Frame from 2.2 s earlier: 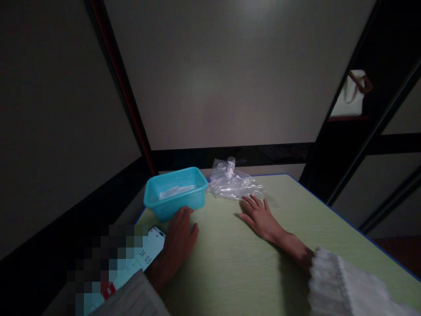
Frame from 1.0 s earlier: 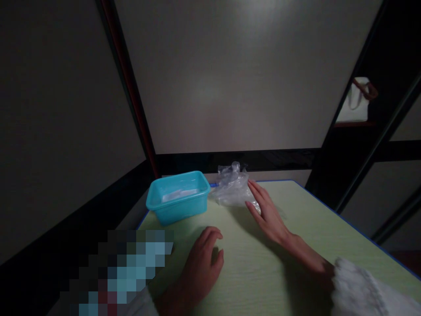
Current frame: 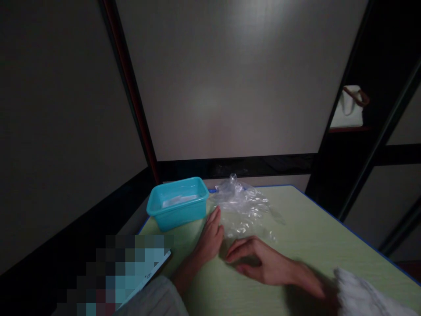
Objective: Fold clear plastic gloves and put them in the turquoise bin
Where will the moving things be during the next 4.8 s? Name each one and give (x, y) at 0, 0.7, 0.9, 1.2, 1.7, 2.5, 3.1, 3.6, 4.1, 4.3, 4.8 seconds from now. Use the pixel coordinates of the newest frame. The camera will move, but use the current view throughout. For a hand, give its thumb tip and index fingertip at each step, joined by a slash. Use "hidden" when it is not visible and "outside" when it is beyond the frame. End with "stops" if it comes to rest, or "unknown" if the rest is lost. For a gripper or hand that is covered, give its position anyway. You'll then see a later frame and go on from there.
clear plastic glove: (245, 226) (240, 274) (243, 271) (242, 264) (246, 271) (234, 256) (241, 215) (239, 237) stops
left hand: (221, 227)/(225, 210) (220, 250)/(211, 232) (224, 252)/(214, 231) (221, 251)/(209, 230) (219, 238)/(210, 229) (212, 236)/(206, 229) (211, 234)/(212, 232) (217, 243)/(219, 261) (218, 258)/(222, 249) (218, 262)/(221, 250) (221, 259)/(226, 266)
right hand: (237, 270)/(226, 270) (251, 236)/(252, 233) (251, 247)/(250, 242) (252, 228)/(253, 230) (254, 240)/(247, 225) (257, 222)/(257, 215) (278, 213)/(273, 198) (268, 207)/(261, 203) (261, 226)/(254, 220) (260, 234)/(250, 229) (260, 232)/(250, 226)

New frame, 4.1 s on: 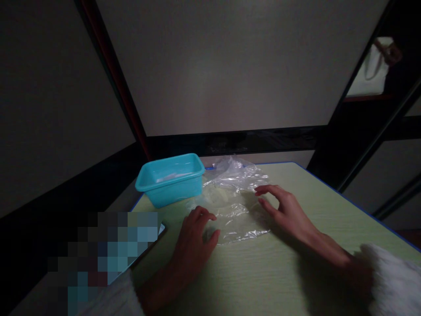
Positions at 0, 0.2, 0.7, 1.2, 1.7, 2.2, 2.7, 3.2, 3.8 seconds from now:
clear plastic glove: (234, 213) (234, 213) (233, 213) (236, 229) (239, 242) (240, 244) (242, 245) (244, 244) (238, 243)
left hand: (213, 232)/(218, 223) (214, 235)/(217, 224) (217, 233)/(221, 239) (234, 294)/(254, 285) (228, 246)/(239, 233) (239, 276)/(234, 224) (239, 284)/(233, 229) (240, 289)/(232, 229) (257, 314)/(252, 249)
right hand: (261, 200)/(252, 195) (258, 208)/(248, 203) (258, 206)/(248, 201) (259, 202)/(253, 202) (252, 213)/(239, 211) (227, 248)/(226, 215) (248, 234)/(242, 205) (255, 220)/(250, 193) (246, 254)/(235, 216)

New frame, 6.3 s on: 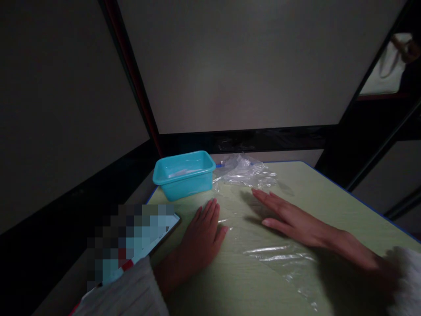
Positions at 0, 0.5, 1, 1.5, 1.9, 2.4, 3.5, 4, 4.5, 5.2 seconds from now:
clear plastic glove: (249, 235) (247, 235) (248, 235) (246, 233) (244, 251) (242, 252) (248, 254) (252, 249) (254, 247) (256, 246)
right hand: (261, 222)/(251, 193) (230, 269)/(222, 222) (247, 274)/(235, 223) (248, 237)/(246, 205) (257, 268)/(237, 222) (242, 260)/(231, 218) (241, 247)/(231, 213) (256, 225)/(249, 198) (265, 207)/(269, 211) (270, 224)/(272, 229)

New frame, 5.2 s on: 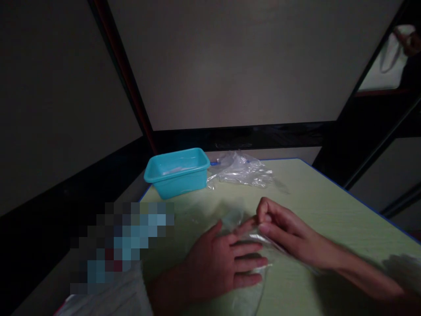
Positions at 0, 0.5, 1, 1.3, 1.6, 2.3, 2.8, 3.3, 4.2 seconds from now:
clear plastic glove: (247, 246) (238, 242) (230, 243) (234, 243) (240, 241) (236, 237) (238, 237) (242, 242) (248, 239)
left hand: (223, 226)/(260, 234) (200, 194)/(226, 195) (190, 183)/(211, 184) (198, 187)/(204, 181) (222, 231)/(232, 217) (265, 306)/(274, 292) (266, 310)/(281, 302) (216, 225)/(219, 210) (222, 236)/(227, 234)
right hand: (260, 224)/(264, 229) (251, 313)/outside outside (251, 218)/(239, 215) (254, 214)/(242, 206) (244, 214)/(238, 198) (258, 203)/(249, 194) (247, 221)/(235, 206) (246, 232)/(234, 219)

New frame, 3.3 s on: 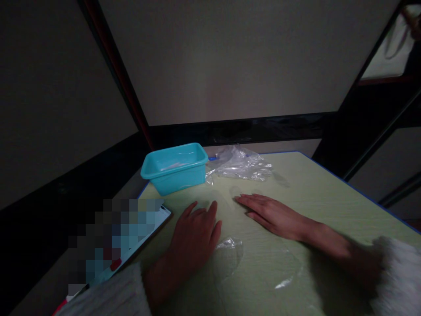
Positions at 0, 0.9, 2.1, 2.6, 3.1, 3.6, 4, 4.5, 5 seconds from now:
left hand: (216, 220)/(218, 204) (221, 230)/(227, 228) (216, 226)/(219, 233) (216, 224)/(221, 225) (224, 232)/(225, 217) (203, 213)/(213, 199) (228, 237)/(225, 209) (223, 228)/(214, 197) (195, 199)/(199, 199)
right hand: (247, 215)/(234, 200) (246, 226)/(234, 213) (247, 227)/(233, 219) (247, 228)/(240, 230) (250, 226)/(231, 216) (251, 226)/(233, 218) (249, 227)/(236, 221) (246, 227)/(240, 226) (244, 232)/(241, 235)

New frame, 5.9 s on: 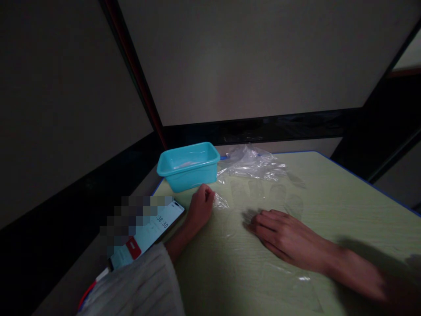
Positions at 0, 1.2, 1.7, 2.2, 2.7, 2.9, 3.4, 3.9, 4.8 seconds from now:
left hand: (212, 193)/(211, 197) (233, 196)/(230, 189) (238, 196)/(235, 188) (245, 194)/(241, 195) (241, 200)/(241, 195) (231, 212)/(233, 203) (236, 232)/(241, 206) (237, 239)/(239, 203) (264, 271)/(264, 224)
right hand: (258, 233)/(253, 237) (253, 240)/(239, 231) (252, 226)/(243, 218) (256, 218)/(251, 210) (258, 212)/(254, 221) (261, 214)/(252, 218) (264, 217)/(254, 216) (274, 228)/(256, 214) (296, 193)/(295, 196)

